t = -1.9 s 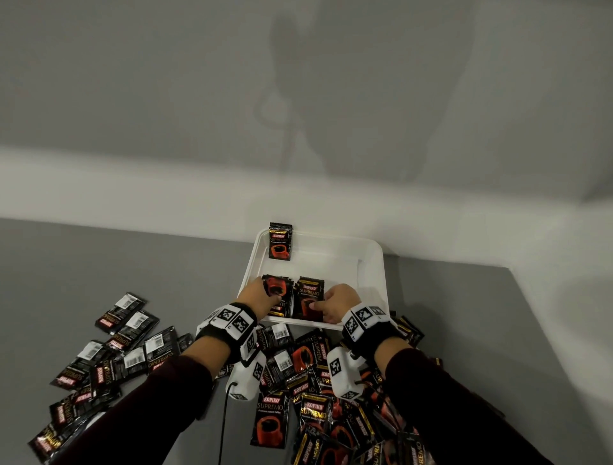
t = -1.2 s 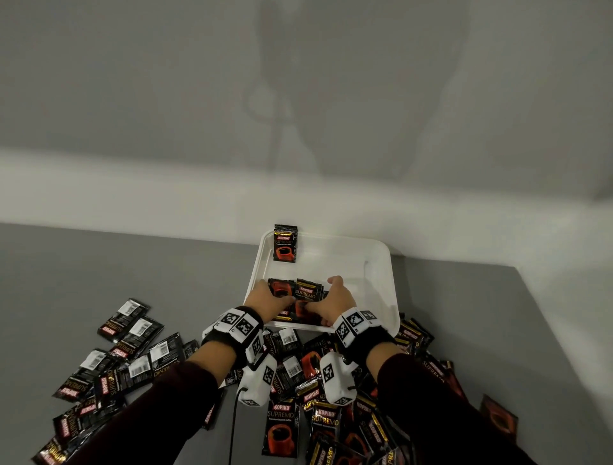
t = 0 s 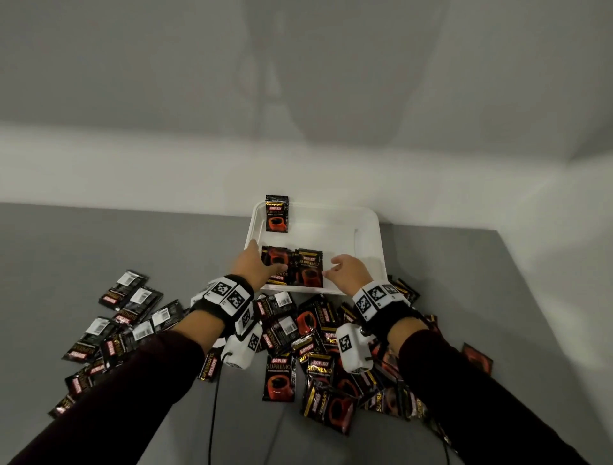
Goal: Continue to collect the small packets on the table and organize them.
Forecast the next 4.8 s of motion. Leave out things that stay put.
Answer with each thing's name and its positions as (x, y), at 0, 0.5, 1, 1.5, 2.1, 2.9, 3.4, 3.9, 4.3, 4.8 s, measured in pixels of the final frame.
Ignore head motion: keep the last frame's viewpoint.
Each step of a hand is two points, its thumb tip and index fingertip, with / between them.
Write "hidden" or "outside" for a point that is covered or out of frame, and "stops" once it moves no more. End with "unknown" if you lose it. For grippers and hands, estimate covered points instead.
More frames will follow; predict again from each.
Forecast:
stack of black coffee packets: hidden (329, 407) (327, 414) (317, 395) (271, 395) (205, 430) outside (214, 436) (184, 457) (188, 422)
black and red coffee packet: (280, 378) (280, 378) (275, 395) (232, 400) (112, 411) (143, 444) (148, 464) (196, 426) hidden hidden
black coffee packet with barcode: hidden (119, 401) (119, 401) (119, 401) (127, 414) (141, 437) (139, 454) outside (184, 432) hidden
left hand: (286, 265)/(260, 250) (276, 316)/(282, 307) (278, 403)/(282, 383) (233, 407)/(234, 381) (115, 408)/(100, 423) (123, 447)/(134, 445) outside outside/(131, 461) (182, 425)/(183, 393) (189, 407)/(201, 398)
right hand: (323, 270)/(333, 260) (329, 294)/(331, 291) (324, 411)/(323, 379) (312, 389)/(327, 358) (272, 389)/(285, 361) (220, 410)/(223, 386) (196, 436)/(196, 420) (234, 417)/(245, 406) (208, 437)/(216, 391) (203, 406)/(201, 385)

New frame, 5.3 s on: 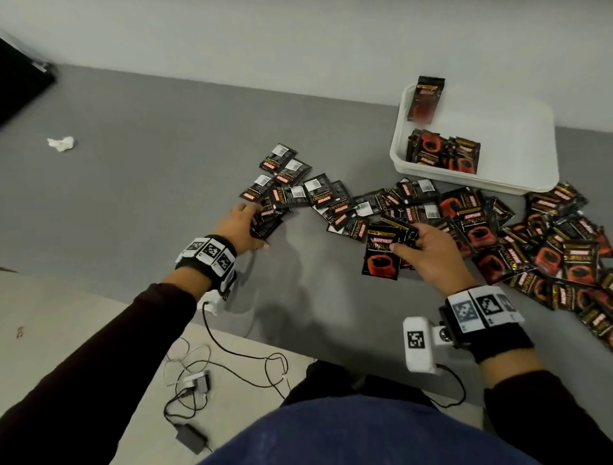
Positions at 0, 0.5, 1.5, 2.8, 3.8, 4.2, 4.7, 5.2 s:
stack of black coffee packets: (386, 250) (380, 246) (347, 235) (357, 228) (355, 237) (365, 236) (370, 263) (381, 264)
small bunch of black coffee packets: (265, 220) (264, 217) (328, 224) hidden hidden hidden hidden hidden
left hand: (268, 247)/(260, 210) (256, 225)/(257, 216) (331, 227)/(323, 203) (351, 238)/(340, 197) (349, 241)/(338, 218) (353, 247)/(337, 203) (360, 286)/(362, 255) (371, 279)/(370, 250)
right hand: (389, 246)/(390, 232) (385, 242)/(386, 231) (359, 239)/(361, 224) (374, 223)/(371, 207) (362, 234)/(359, 218) (356, 249)/(368, 226) (366, 281)/(377, 252) (381, 277)/(384, 247)

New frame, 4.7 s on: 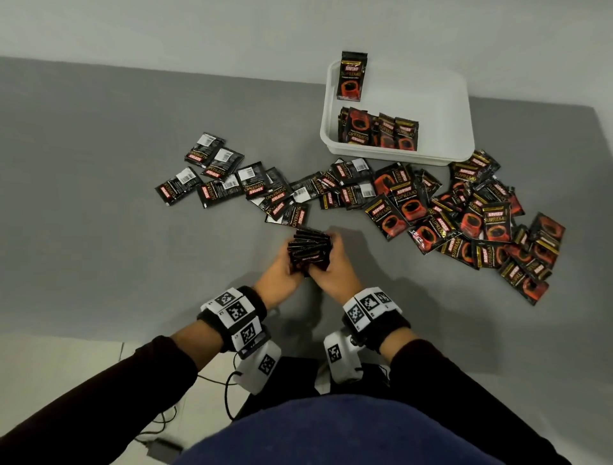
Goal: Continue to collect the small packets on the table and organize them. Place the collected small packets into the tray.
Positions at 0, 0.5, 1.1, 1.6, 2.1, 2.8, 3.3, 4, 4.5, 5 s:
stack of black coffee packets: (397, 132) (397, 132) (397, 132) (405, 134) (385, 134) (382, 134) stops
stack of black coffee packets: (309, 250) (320, 250) (379, 171) (469, 116) (425, 131) (408, 139) stops
left hand: (303, 275)/(302, 243) (313, 267)/(310, 237) (364, 185)/(374, 166) (412, 146)/(418, 131) (402, 149)/(386, 134) (385, 142)/(381, 134) (383, 139)/(380, 132) (325, 157)/(334, 153) (204, 217)/(213, 212) (200, 209)/(215, 189)
right hand: (309, 268)/(316, 238) (323, 262)/(323, 232) (369, 187)/(378, 167) (462, 118)/(466, 112) (423, 131)/(439, 124) (403, 139)/(411, 146) (399, 142)/(408, 143) (409, 137)/(409, 133) (272, 211)/(273, 192) (266, 201)/(265, 191)

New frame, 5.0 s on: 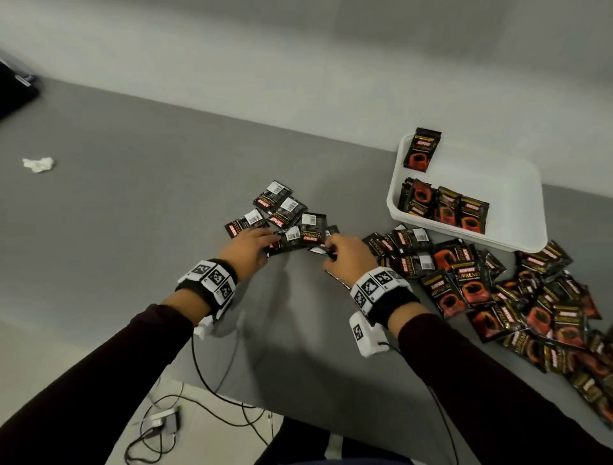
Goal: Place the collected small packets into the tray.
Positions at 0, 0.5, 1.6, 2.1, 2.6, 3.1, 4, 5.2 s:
stack of black coffee packets: (330, 249) (369, 256) (397, 297) (410, 296) (432, 316) (433, 308) (342, 291) (351, 294)
black coffee packet with barcode: (284, 241) (289, 251) (369, 284) hidden hidden hidden hidden hidden
black coffee packet with barcode: (345, 274) (345, 274) (345, 274) (345, 274) (360, 286) (352, 299) (332, 287) hidden
black coffee packet with barcode: (246, 222) (246, 222) (246, 222) (246, 222) (246, 222) (246, 222) (246, 222) (266, 254)
left hand: (261, 253)/(278, 236) (279, 267)/(283, 252) (387, 287)/(383, 281) (398, 284)/(391, 282) (371, 291)/(359, 250) (349, 321)/(357, 291) (336, 261)/(326, 275) (263, 258)/(261, 257)
right hand: (327, 258)/(326, 247) (365, 262)/(374, 235) (412, 280)/(406, 265) (416, 284)/(406, 270) (432, 307)/(430, 297) (434, 298)/(433, 284) (348, 284)/(349, 256) (353, 288)/(351, 273)

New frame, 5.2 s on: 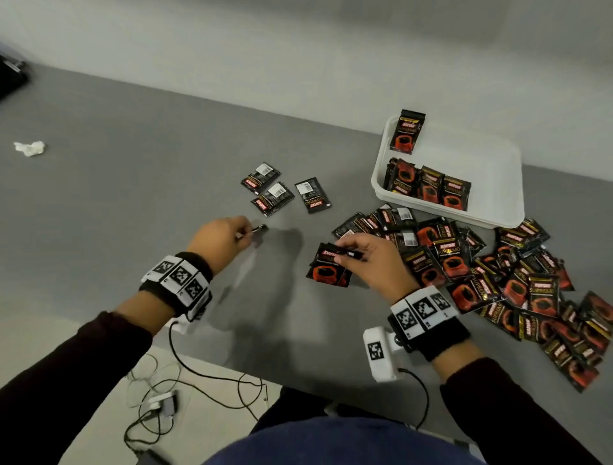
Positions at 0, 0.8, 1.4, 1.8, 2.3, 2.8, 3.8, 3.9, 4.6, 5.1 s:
stack of black coffee packets: (332, 265) (349, 278) (340, 276) (330, 272) (355, 265) (382, 272) (413, 277) (403, 278) (391, 299) (386, 279)
black coffee packet with barcode: (312, 195) (312, 195) (312, 195) (312, 195) (312, 195) (317, 198) (343, 273) (361, 298) hidden hidden
black coffee packet with barcode: (273, 198) (275, 196) (294, 222) (326, 267) hidden hidden hidden hidden hidden hidden
black coffee packet with barcode: (261, 177) (261, 177) (261, 177) (261, 177) (254, 184) (315, 179) (348, 270) (367, 296) hidden hidden
left hand: (249, 234)/(249, 234) (271, 216)/(270, 199) (281, 225)/(290, 208) (326, 254)/(320, 263) (248, 206)/(253, 191) (313, 191)/(314, 187) (338, 257)/(342, 249) (358, 281)/(366, 274) (373, 306)/(376, 296) (377, 282)/(382, 265)
right hand: (335, 260)/(333, 245) (348, 273)/(346, 249) (340, 272)/(335, 258) (331, 270)/(331, 261) (357, 258)/(363, 249) (387, 266)/(396, 256) (417, 268)/(423, 263) (405, 269)/(412, 264) (385, 294)/(386, 281) (387, 293)/(398, 261)

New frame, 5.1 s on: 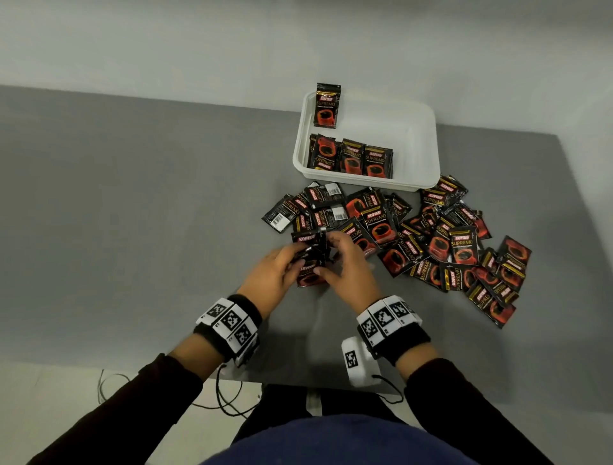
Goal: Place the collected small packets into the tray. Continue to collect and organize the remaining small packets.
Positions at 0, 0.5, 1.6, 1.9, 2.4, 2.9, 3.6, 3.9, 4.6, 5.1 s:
stack of black coffee packets: (312, 257) (307, 256) (311, 260) (318, 254) (421, 140) (415, 160) (408, 166) (418, 163) stops
black and red coffee packet: hidden (359, 243) (359, 243) (359, 243) (359, 243) (359, 243) (359, 243) (359, 243) (347, 254) (369, 275)
black and red coffee packet: hidden (379, 226) (379, 226) (379, 226) (379, 226) (379, 226) (379, 226) (379, 226) (385, 223) (469, 261)
left hand: (302, 262)/(305, 244) (302, 272)/(298, 230) (305, 279)/(296, 246) (315, 269)/(311, 239) (417, 141)/(408, 158) (414, 158)/(398, 173) (408, 171)/(392, 176) (408, 153)/(404, 154) (342, 251)/(339, 231) (384, 256)/(380, 254)
right hand: (316, 270)/(323, 238) (307, 272)/(316, 244) (315, 274)/(317, 249) (321, 267)/(327, 237) (421, 143)/(438, 131) (417, 156)/(427, 148) (422, 167)/(422, 153) (424, 160)/(430, 152) (386, 222)/(394, 197) (471, 262)/(487, 246)

